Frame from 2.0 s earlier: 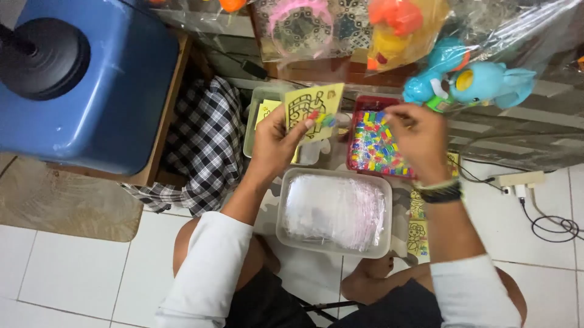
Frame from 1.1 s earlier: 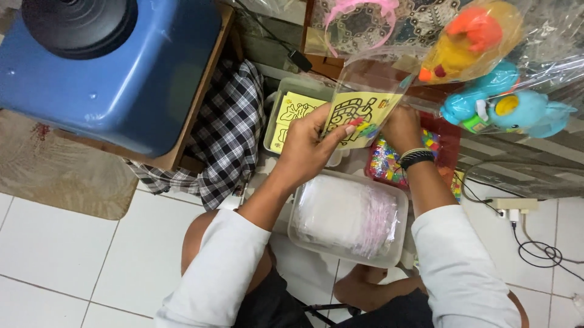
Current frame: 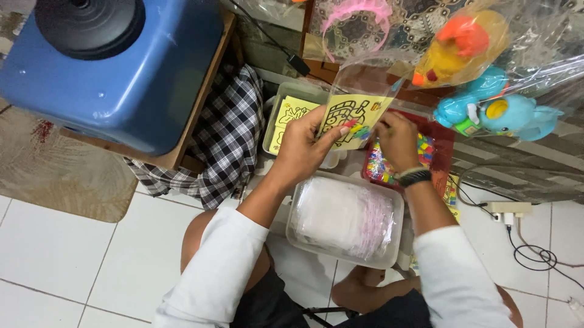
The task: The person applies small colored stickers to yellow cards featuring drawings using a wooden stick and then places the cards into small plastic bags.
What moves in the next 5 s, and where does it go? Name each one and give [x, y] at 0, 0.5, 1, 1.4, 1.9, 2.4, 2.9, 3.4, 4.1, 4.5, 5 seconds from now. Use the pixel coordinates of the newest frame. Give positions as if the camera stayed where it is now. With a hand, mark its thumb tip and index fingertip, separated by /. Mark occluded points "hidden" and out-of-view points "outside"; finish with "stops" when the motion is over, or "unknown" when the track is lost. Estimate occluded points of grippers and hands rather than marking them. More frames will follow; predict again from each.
yellow train card in plastic bag: [354, 119] [379, 140] [391, 155] [392, 153] [393, 154] [405, 160] [398, 158] [379, 165] [378, 167] [377, 166] [388, 163]
thin wooden stick: hidden [471, 134] [466, 148] [452, 149] [447, 148] hidden hidden hidden hidden hidden hidden
left hand: [351, 130]/[351, 120] [368, 150]/[361, 145] [382, 165]/[383, 156] [381, 164]/[383, 153] [379, 164]/[382, 153] [387, 171]/[391, 163] [387, 171]/[389, 154] [378, 147]/[381, 136] [370, 150]/[375, 136] [366, 140]/[372, 139] [379, 156]/[387, 103]
right hand: [375, 126]/[375, 125] [496, 133]/[511, 132] [468, 140]/[475, 140] [462, 147]/[469, 146] [462, 142]/[466, 141] [456, 145]/[442, 136] [433, 150]/[427, 146] [402, 156]/[399, 161] [397, 156]/[394, 151] [404, 145]/[398, 155] [421, 136]/[413, 150]

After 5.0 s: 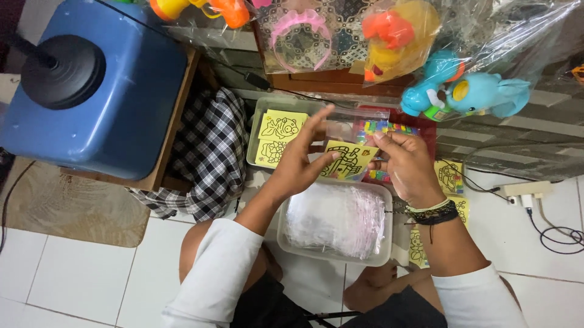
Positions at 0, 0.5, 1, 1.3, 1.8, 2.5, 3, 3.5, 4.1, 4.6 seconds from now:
yellow train card in plastic bag: [348, 159] [342, 156] [338, 153] [338, 154] [340, 156] [356, 155] [474, 164] [449, 210] [444, 175] [441, 172]
left hand: [337, 154]/[331, 104] [333, 149]/[342, 132] [331, 147]/[336, 129] [326, 143]/[325, 133] [328, 147]/[325, 142] [342, 152]/[336, 148] [348, 162]/[349, 151] [326, 154]/[324, 146] [304, 151]/[304, 144] [304, 151]/[305, 142]
right hand: [377, 130]/[372, 144] [377, 133]/[373, 123] [358, 149]/[359, 136] [362, 149]/[361, 139] [365, 147]/[363, 144] [380, 144]/[386, 138] [507, 160]/[514, 155] [465, 205]/[466, 201] [463, 176]/[463, 171] [447, 171]/[455, 167]

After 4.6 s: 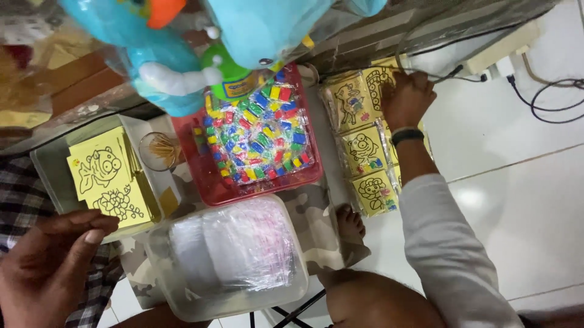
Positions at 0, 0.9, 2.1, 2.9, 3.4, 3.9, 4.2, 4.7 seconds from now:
yellow train card in plastic bag: [381, 87] [387, 73] [368, 121] stops
small clear plastic bag: hidden hidden [214, 252] [199, 277] [188, 275] [190, 261] [176, 260] [12, 277]
left hand: [96, 239]/[92, 222] [136, 246]/[134, 223] [201, 251]/[200, 247] [193, 288]/[189, 264] [193, 271]/[193, 253] [193, 283]/[194, 252] [187, 281]/[188, 261] outside
right hand: [386, 85]/[395, 74] [385, 98]/[397, 76] [210, 263]/[235, 235] [205, 256]/[201, 246] [185, 289]/[167, 266] [202, 263]/[198, 257] [191, 276]/[192, 268] [147, 200]/[138, 192]

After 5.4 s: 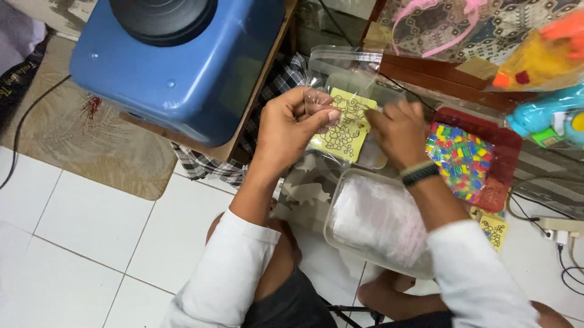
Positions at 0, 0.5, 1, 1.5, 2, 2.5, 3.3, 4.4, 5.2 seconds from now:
yellow fish card: [352, 108] [471, 181] [553, 175] [520, 176] [467, 197] [437, 208] [419, 169] [440, 190] [448, 197]
small clear plastic bag: [339, 96] [400, 132] [463, 198] [456, 208] [448, 202] [443, 203] [428, 159] [452, 181] [458, 189]
packet of colored stickers: hidden hidden hidden hidden hidden hidden hidden [536, 181] [512, 196]
left hand: [336, 115]/[330, 100] [386, 146]/[384, 140] [446, 199]/[450, 192] [444, 201]/[448, 191] [441, 204]/[439, 194] [445, 204]/[448, 192] [406, 174]/[407, 163] [423, 192]/[430, 183] [430, 198]/[440, 191]
right hand: [371, 121]/[368, 115] [500, 192]/[537, 154] [571, 199]/outside [543, 199]/[568, 172] [496, 200]/[506, 188] [463, 212]/[464, 200] [454, 183]/[461, 173] [555, 189]/[547, 187] [525, 191]/[511, 190]

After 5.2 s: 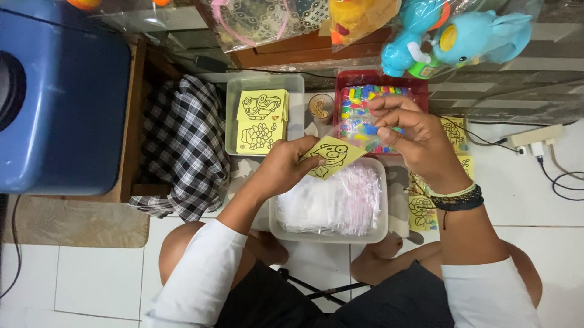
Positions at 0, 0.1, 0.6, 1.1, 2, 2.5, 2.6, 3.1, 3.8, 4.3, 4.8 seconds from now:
yellow fish card: [332, 157] [331, 156] [337, 157] [334, 155] [326, 155] [318, 139] [302, 124] [272, 113] [273, 117] [301, 130] [330, 142]
small clear plastic bag: [340, 146] [339, 146] [345, 148] [339, 146] [328, 145] [324, 126] [305, 109] [275, 96] [274, 99] [305, 115] [339, 129]
packet of colored stickers: [369, 137] [367, 137] [352, 146] [342, 149] [336, 152] [327, 139] [311, 123] [276, 115] [277, 119] [303, 132] [332, 147]
thin wooden stick: hidden hidden hidden hidden hidden hidden hidden hidden hidden [371, 89] [368, 118]
left hand: [319, 163]/[325, 154] [319, 164]/[324, 153] [325, 165]/[328, 155] [328, 164]/[331, 152] [317, 160]/[320, 154] [306, 146]/[311, 138] [290, 133]/[288, 129] [263, 123]/[262, 109] [261, 128]/[262, 113] [287, 138]/[287, 128] [314, 149]/[320, 139]
right hand: [375, 129]/[368, 132] [375, 130]/[370, 134] [368, 135]/[356, 143] [355, 142]/[355, 133] [336, 142]/[335, 137] [383, 108]/[378, 101] [379, 104]/[375, 96] [332, 104]/[335, 99] [340, 102]/[339, 99] [395, 88]/[402, 86] [379, 106]/[380, 115]

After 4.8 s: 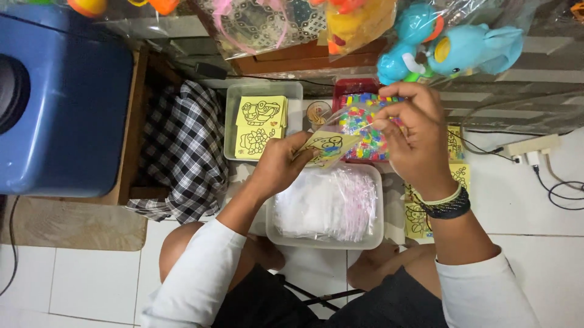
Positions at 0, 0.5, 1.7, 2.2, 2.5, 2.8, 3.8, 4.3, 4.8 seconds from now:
small clear plastic bag: [338, 137] [339, 144] [329, 141] [331, 139] [329, 142] [328, 138] [328, 129] [328, 139] [320, 146]
packet of colored stickers: [330, 153] [338, 161] hidden [322, 169] [321, 168] hidden hidden hidden hidden
thin wooden stick: [365, 127] [348, 143] hidden hidden hidden hidden hidden hidden hidden
left hand: [313, 156]/[318, 145] [320, 162]/[323, 153] [315, 140]/[320, 140] [257, 105]/[276, 128] [312, 139]/[305, 117] [312, 137]/[313, 133] [302, 135]/[302, 125] [314, 150]/[321, 135] [308, 139]/[311, 133]
right hand: [375, 115]/[376, 124] [349, 135]/[351, 136] [343, 148]/[363, 97] [355, 135]/[353, 132] [351, 136]/[349, 133] [350, 138]/[348, 133] [351, 132]/[352, 139] [356, 130]/[356, 135] [343, 136]/[355, 100]

